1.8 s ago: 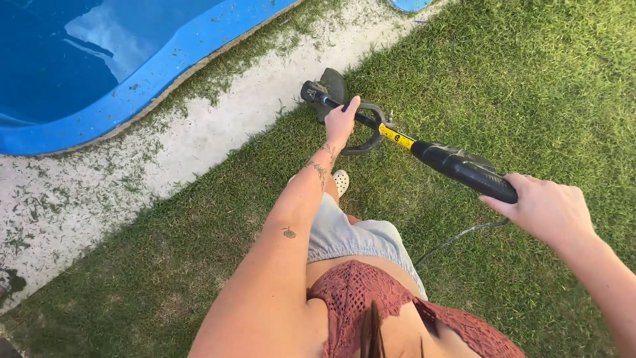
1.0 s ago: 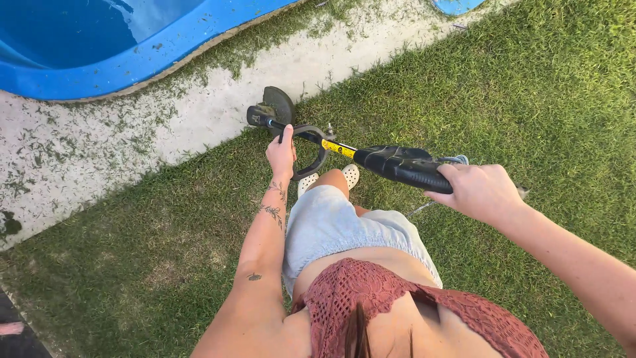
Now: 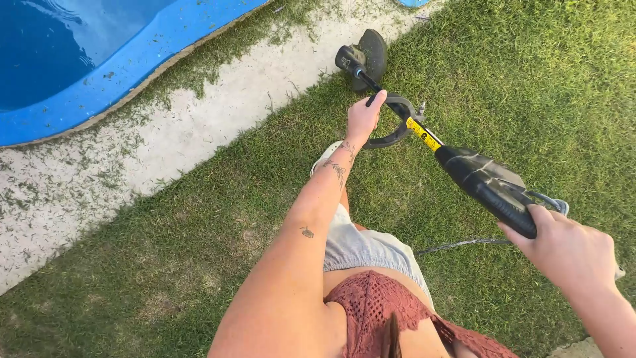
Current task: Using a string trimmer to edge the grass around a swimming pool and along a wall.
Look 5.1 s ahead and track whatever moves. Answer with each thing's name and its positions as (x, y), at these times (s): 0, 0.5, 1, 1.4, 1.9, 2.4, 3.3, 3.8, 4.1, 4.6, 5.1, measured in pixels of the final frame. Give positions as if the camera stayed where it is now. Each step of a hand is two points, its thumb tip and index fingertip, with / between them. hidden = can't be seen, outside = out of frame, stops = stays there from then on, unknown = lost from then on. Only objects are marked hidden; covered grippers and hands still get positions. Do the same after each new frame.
black and yellow string trimmer: (424, 135) (376, 127) (319, 143) (287, 156) (345, 167) (361, 121) (313, 61) (280, 73) (254, 85) (202, 119) (223, 110)
left hand: (384, 93)/(376, 116) (327, 97)/(327, 121) (267, 127)/(275, 147) (233, 148)/(244, 164) (322, 113)/(309, 136) (403, 78)/(376, 75) (362, 56)/(346, 39) (328, 67)/(315, 54) (304, 76)/(290, 67) (252, 109)/(238, 85) (270, 99)/(260, 75)
right hand: (504, 230)/(535, 222) (466, 200)/(493, 187) (413, 199)/(435, 180) (381, 201)/(400, 180) (410, 261)/(424, 245) (323, 222)/(335, 230) (225, 102)/(224, 124) (184, 114)/(183, 135) (151, 129)/(155, 147) (95, 167)/(99, 185) (116, 151)/(113, 166)

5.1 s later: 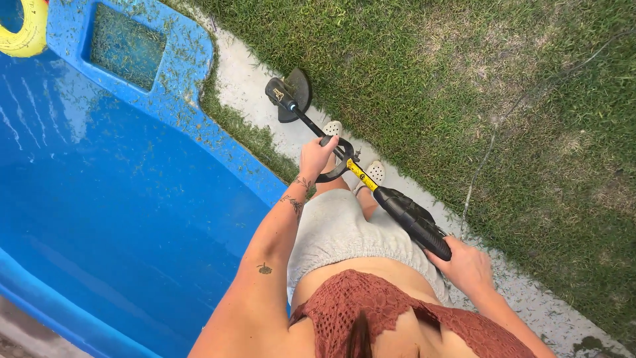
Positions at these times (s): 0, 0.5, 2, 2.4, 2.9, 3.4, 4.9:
black and yellow string trimmer: (362, 175) (336, 158) (259, 112) (243, 86) (256, 101) (281, 121) (282, 130)
left hand: (337, 137)/(320, 153) (313, 117)/(296, 134) (221, 83)/(220, 104) (203, 61)/(206, 81) (218, 78)/(221, 98) (241, 95)/(243, 116) (240, 116)/(249, 132)
right hand: (429, 252)/(444, 253) (402, 239)/(418, 234) (322, 179)/(339, 164) (300, 155)/(320, 144) (316, 170)/(335, 153) (351, 193)/(369, 174) (366, 192)/(375, 176)

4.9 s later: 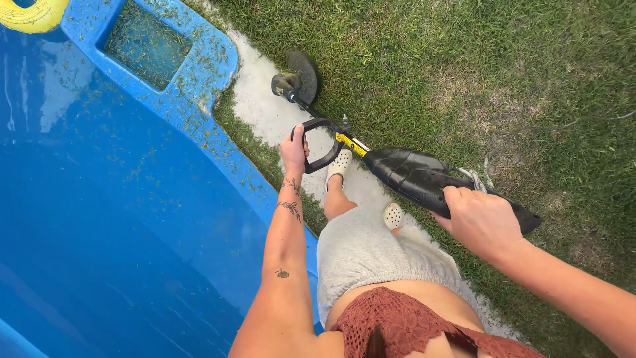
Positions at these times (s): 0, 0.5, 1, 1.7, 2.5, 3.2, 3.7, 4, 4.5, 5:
black and yellow string trimmer: (352, 145) (426, 228) (459, 277) (458, 267) (449, 241) (422, 219) (400, 201) (384, 193) (353, 162) (315, 125)
left hand: (302, 125)/(306, 143) (368, 200)/(370, 216) (405, 257)/(411, 265) (416, 243)/(407, 234) (399, 229)/(401, 243) (371, 208)/(373, 222) (351, 187)/(350, 202) (337, 182)/(337, 197) (308, 152)/(306, 165) (273, 119)/(279, 128)
right hand: (439, 218)/(456, 202) (527, 318)/(549, 295) outside/(598, 355) outside (586, 325)/(598, 313) (554, 305)/(562, 292) (530, 292)/(537, 276) (510, 274)/(518, 265) (462, 236)/(472, 222) (411, 182)/(421, 173)

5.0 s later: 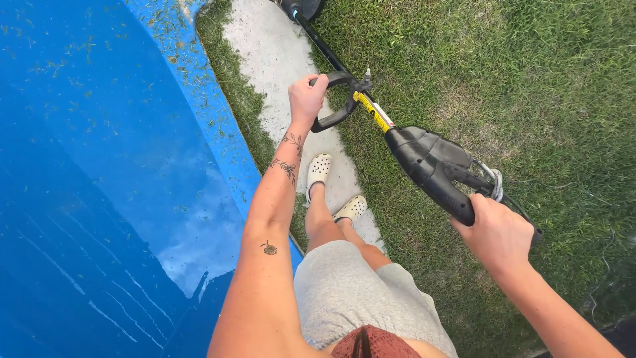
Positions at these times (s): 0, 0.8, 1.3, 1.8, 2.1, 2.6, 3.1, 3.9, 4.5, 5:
black and yellow string trimmer: (374, 111) (415, 227) (457, 316) outside outside (455, 325) (416, 239) (424, 73) outside outside
left hand: (322, 80)/(324, 95) (368, 200)/(370, 210) (412, 292)/(414, 299) (426, 339)/(427, 349) (425, 342)/(426, 352) (409, 297)/(411, 308) (366, 210)/(366, 224) (353, 22)/(350, 57) outside outside
right hand: (456, 215)/(473, 211) (492, 322)/(509, 324) outside outside outside outside (499, 317)/(514, 314) (573, 211)/(589, 177) outside outside

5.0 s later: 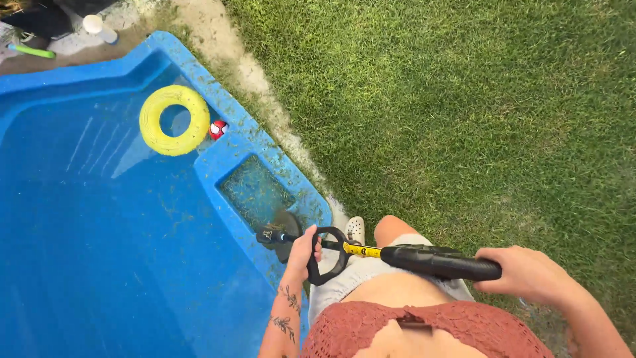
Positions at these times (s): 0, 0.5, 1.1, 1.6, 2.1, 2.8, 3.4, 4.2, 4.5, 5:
black and yellow string trimmer: (363, 251) (354, 136) (333, 6) outside outside outside outside outside outside outside
left hand: (315, 227)/(319, 241) (314, 124)/(316, 138) outside outside outside outside outside outside outside outside
right hand: (481, 288)/(488, 281) (453, 150)/(451, 145) (444, 12)/(433, 17) outside outside outside outside outside outside outside

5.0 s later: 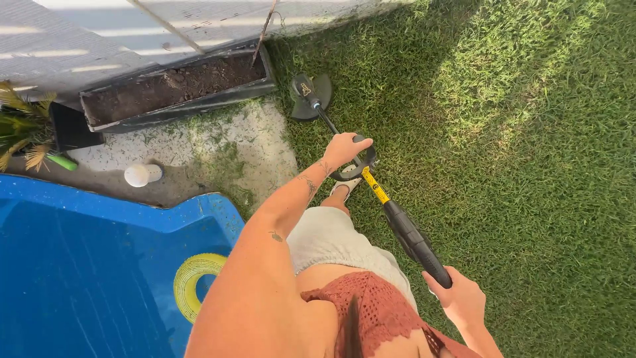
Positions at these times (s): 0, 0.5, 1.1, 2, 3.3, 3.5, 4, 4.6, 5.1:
black and yellow string trimmer: (376, 186) (357, 138) (396, 160) (365, 135) (409, 288) (368, 297) (307, 312) (297, 309) (283, 293)
left hand: (371, 141)/(357, 151) (351, 94)/(337, 105) (391, 113)/(378, 126) (347, 93)/(339, 108) (400, 250)/(384, 256) (363, 256)/(349, 264) (314, 271)/(297, 275) (306, 267)/(288, 268) (288, 252)/(270, 254)
right hand: (426, 274)/(435, 278) (400, 219)/(409, 223) (456, 249)/(462, 256) (434, 208)/(444, 208) outside outside outside outside outside

